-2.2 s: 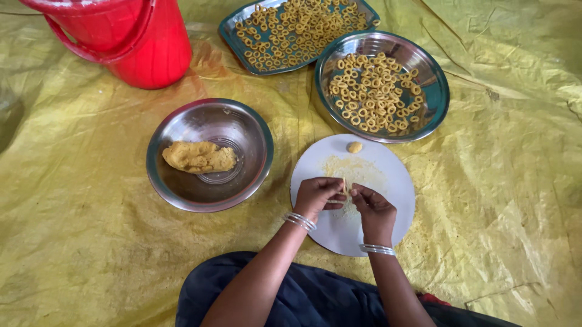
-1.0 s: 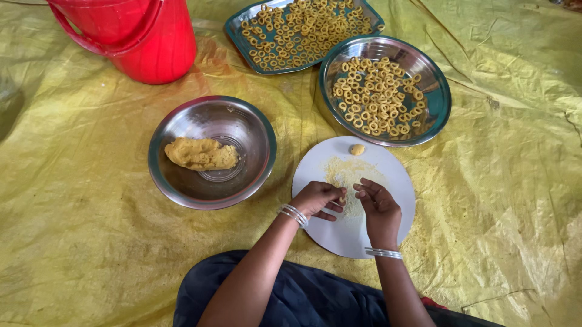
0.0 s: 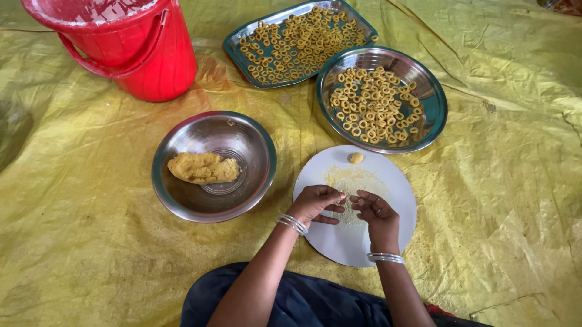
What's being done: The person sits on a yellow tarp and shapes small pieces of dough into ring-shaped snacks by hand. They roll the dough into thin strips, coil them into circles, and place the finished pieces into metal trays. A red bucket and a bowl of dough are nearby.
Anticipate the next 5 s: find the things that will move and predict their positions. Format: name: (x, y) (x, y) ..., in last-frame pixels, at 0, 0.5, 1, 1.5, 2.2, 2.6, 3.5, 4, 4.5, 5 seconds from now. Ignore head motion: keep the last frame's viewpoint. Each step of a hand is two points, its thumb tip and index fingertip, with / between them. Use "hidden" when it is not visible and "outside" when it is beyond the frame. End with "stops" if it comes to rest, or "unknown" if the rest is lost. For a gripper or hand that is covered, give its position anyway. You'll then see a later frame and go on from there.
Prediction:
yellow dough portion (ball / strip): (356, 157) (356, 157) (353, 159) hidden hidden hidden hidden (380, 209) (370, 228) (365, 213)
left hand: (343, 195)/(341, 199) (342, 201)/(334, 197) (326, 189)/(326, 186) (323, 214)/(317, 175) (325, 223)/(303, 175) (322, 224)/(304, 174) (323, 226)/(306, 176) (325, 224)/(308, 174) (336, 181)/(309, 148) (312, 223)/(313, 179)
right hand: (362, 202)/(360, 193) (345, 210)/(338, 208) (363, 169)/(354, 154) (367, 193)/(368, 188) (339, 240)/(356, 199) (344, 163)/(368, 132) (334, 183)/(352, 151) (334, 203)/(349, 173) (334, 249)/(341, 214) (335, 254)/(331, 212)

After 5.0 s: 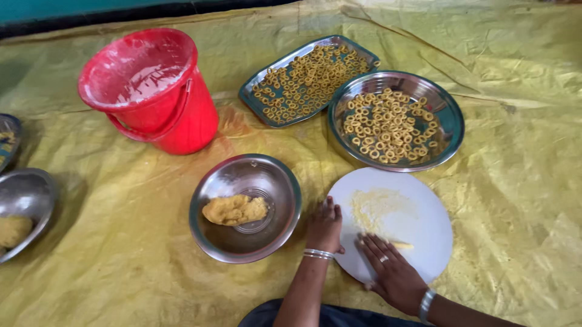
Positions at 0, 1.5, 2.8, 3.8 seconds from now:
yellow dough portion (ball / strip): (387, 242) (375, 246) (385, 245) (405, 207)
left hand: (340, 253)/(336, 208) (351, 228)/(343, 187) (330, 214)/(330, 205) (330, 221)/(326, 201)
right hand: (367, 284)/(357, 240) (359, 277)/(371, 237) (338, 279)/(352, 239) (352, 186)/(373, 158)

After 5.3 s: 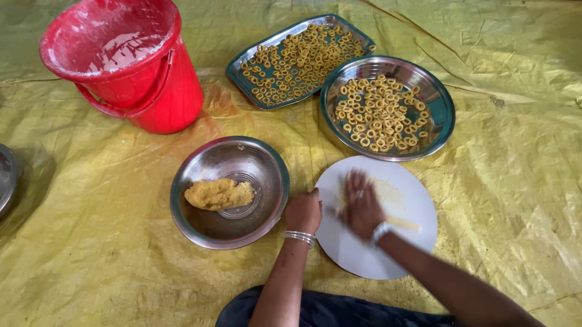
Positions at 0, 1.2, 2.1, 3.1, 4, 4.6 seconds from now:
yellow dough portion (ball / strip): (382, 219) (381, 195) (362, 210) (386, 199) stops
left hand: (323, 202)/(316, 198) (323, 202)/(317, 196) (323, 200)/(318, 193) (322, 199)/(318, 194) (339, 201)/(335, 208) (335, 198)/(330, 197)
right hand: (332, 208)/(350, 173) (380, 176)/(404, 147) (357, 218)/(368, 180) (336, 218)/(350, 186) (387, 207)/(385, 190) (384, 208)/(383, 195)

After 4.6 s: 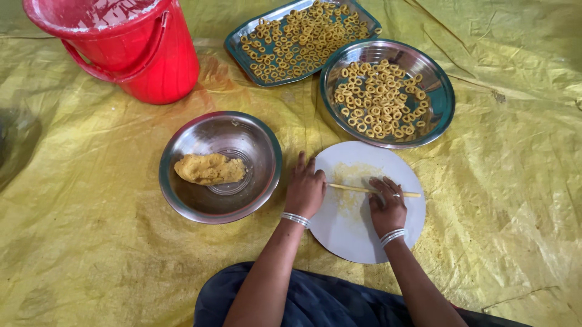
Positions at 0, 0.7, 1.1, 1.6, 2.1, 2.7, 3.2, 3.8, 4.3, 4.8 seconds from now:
yellow dough portion (ball / strip): (371, 190) (372, 191) (373, 204) (370, 193) (375, 188) (374, 203) (367, 219) (371, 195) (370, 184) (367, 184)
left hand: (323, 181)/(319, 181) (264, 163)/(263, 152) (300, 169)/(303, 161) (301, 204)/(294, 201) (304, 199)/(297, 204) (307, 200)/(299, 200) (308, 203)/(299, 205) (309, 205)/(298, 199) stops
right hand: (372, 195)/(372, 182) (320, 205)/(337, 173) (331, 214)/(340, 184) (313, 169)/(335, 137) (324, 151)/(349, 124) (347, 178)/(370, 147) (336, 209)/(356, 173) (363, 191)/(383, 157) (362, 160)/(389, 133) (360, 158)/(390, 134)

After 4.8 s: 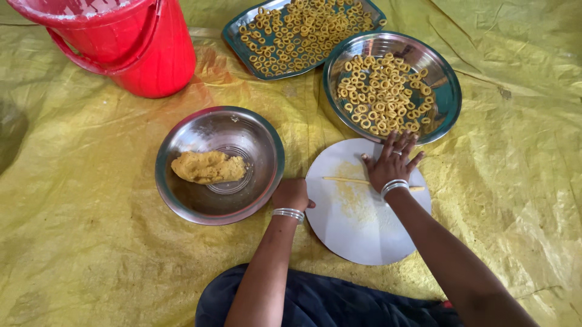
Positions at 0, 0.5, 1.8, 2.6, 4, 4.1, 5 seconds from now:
yellow dough portion (ball / strip): (371, 183) (373, 185) (369, 202) (371, 195) (364, 203) (370, 193) (368, 187)
left hand: (311, 202)/(301, 199) (309, 203)/(297, 198) (315, 206)/(302, 199) (306, 175)/(278, 150) (302, 170)/(285, 145) (300, 170)/(283, 146) (311, 172)/(311, 163)
right hand: (364, 156)/(396, 131) (380, 175)/(407, 148) (353, 231)/(375, 198) (331, 209)/(355, 180) (306, 220)/(328, 185) (310, 205)/(332, 172) (443, 105)/(446, 99)

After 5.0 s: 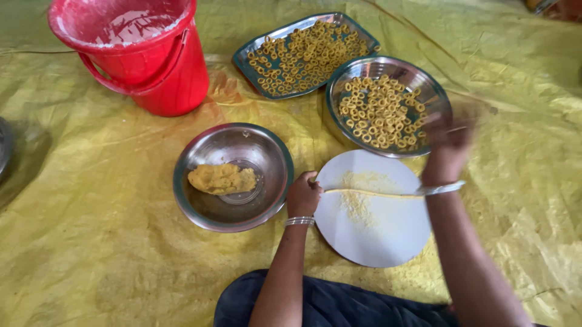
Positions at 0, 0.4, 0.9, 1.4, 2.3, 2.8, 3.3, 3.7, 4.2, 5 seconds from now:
yellow dough portion (ball / strip): (375, 193) (375, 193) (378, 193) (378, 184) (356, 197) (355, 196) (347, 196) (348, 199) (346, 195) (349, 200)
small dough ring: hidden hidden hidden hidden hidden hidden (363, 210) (363, 215) (363, 222) (360, 218)
left hand: (317, 181)/(316, 173) (315, 182)/(315, 177) (321, 187)/(321, 186) (300, 194)/(301, 196) (364, 200)/(369, 202) (363, 194)/(361, 186) (361, 203)/(358, 189) (359, 212)/(356, 193) (358, 218)/(348, 188) (360, 213)/(361, 206)
right hand: (435, 119)/(438, 115) (369, 176)/(365, 168) (351, 198)/(349, 186) (377, 155)/(376, 149) (394, 200)/(395, 193) (382, 203)/(381, 196) (369, 209)/(371, 205) (370, 214)/(369, 209) (371, 216)/(366, 209) (382, 210)/(381, 203)

